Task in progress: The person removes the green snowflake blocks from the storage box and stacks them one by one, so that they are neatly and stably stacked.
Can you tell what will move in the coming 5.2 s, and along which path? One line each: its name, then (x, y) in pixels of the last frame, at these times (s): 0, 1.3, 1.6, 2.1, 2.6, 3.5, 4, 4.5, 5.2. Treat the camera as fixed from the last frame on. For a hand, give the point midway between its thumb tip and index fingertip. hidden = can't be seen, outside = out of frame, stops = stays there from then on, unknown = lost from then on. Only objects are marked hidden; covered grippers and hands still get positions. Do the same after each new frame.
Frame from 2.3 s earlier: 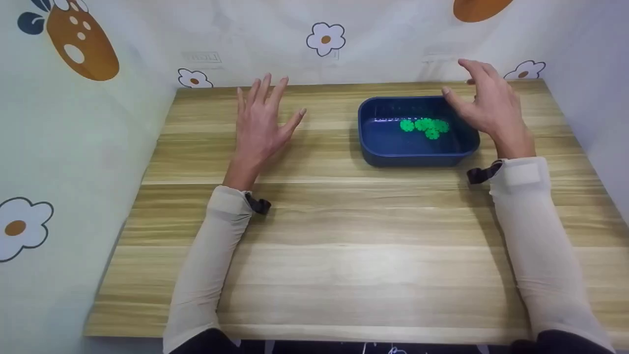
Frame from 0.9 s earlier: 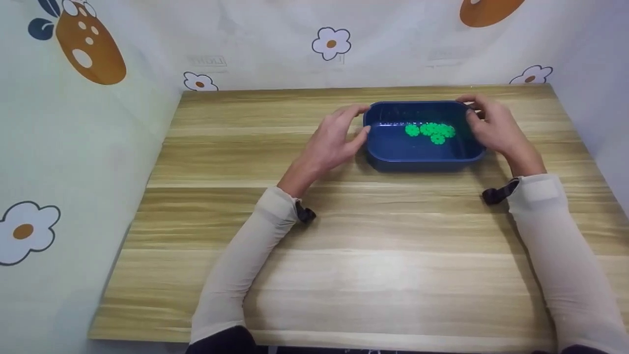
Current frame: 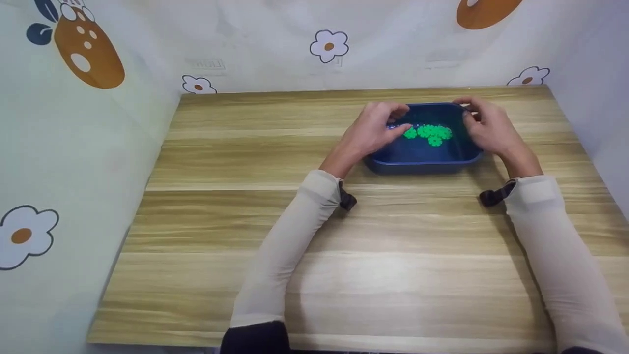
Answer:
green snowflake block: (411, 133) (412, 133) (412, 134) (416, 130) (420, 127) (408, 127) (385, 128) (371, 123) (347, 125)
left hand: (405, 122) (412, 137) (411, 138) (415, 134) (422, 131) (410, 133) (388, 132) (373, 128) (349, 130)

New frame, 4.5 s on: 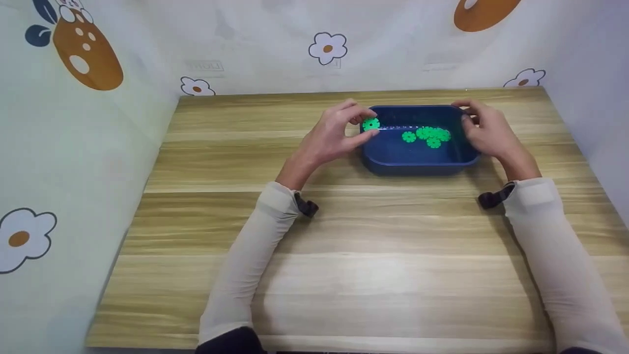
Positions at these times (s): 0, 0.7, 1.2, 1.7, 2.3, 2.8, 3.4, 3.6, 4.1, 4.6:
green snowflake block: (371, 125) (346, 127) (338, 143) (338, 147) stops
left hand: (373, 130) (348, 132) (338, 147) (338, 152) (339, 155) (341, 141) (364, 127) (371, 128) (386, 131) (401, 131)

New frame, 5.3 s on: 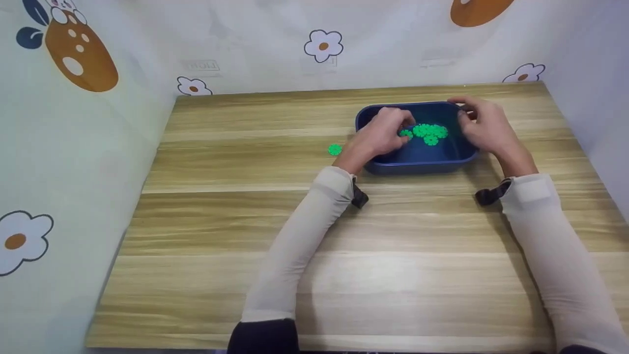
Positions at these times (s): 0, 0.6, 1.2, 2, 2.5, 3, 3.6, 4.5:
left hand: (408, 135) (407, 136) (406, 140) (405, 140) (406, 140) (398, 147) (401, 144) (407, 137)

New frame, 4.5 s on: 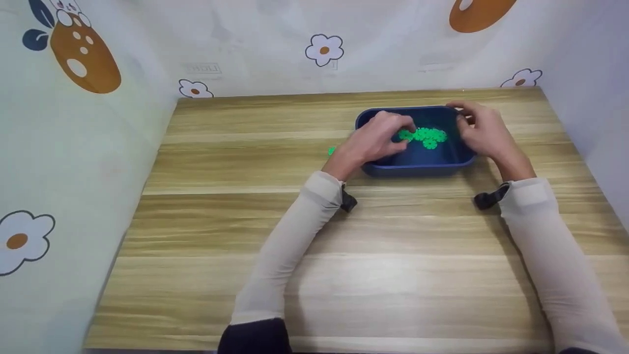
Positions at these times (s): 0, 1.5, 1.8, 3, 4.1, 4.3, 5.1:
green snowflake block: (406, 136) (348, 135) (341, 137) (334, 149) stops
left hand: (407, 141) (351, 140) (343, 142) (336, 153) (337, 155) (337, 154) (356, 132)

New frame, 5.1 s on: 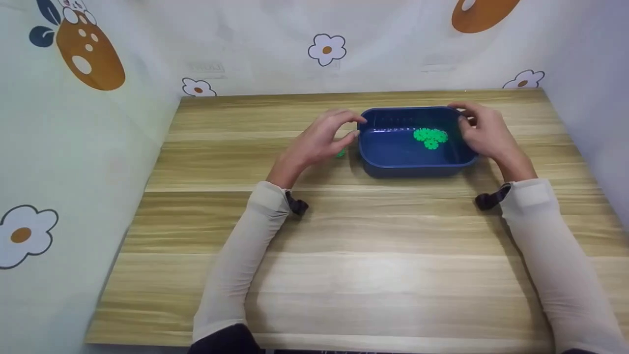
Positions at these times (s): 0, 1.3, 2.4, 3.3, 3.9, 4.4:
green snowflake block: (427, 134) (427, 134) (424, 136) (421, 140) stops
left hand: (358, 131) (415, 137) (419, 144) (415, 151) (415, 148) (419, 145)

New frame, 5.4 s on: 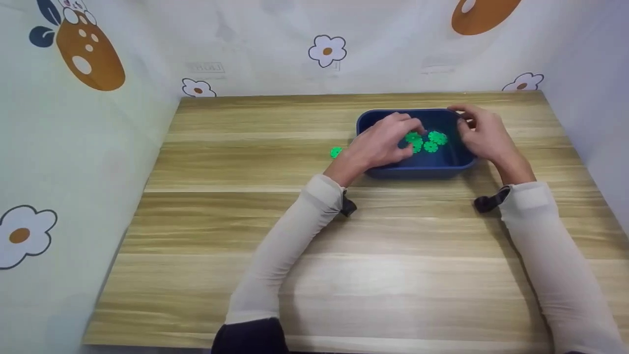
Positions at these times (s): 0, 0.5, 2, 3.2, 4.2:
green snowflake block: (413, 138) (390, 137) (337, 138) (337, 152) (337, 152)
left hand: (414, 145) (391, 142) (338, 143) (335, 157) (337, 158)

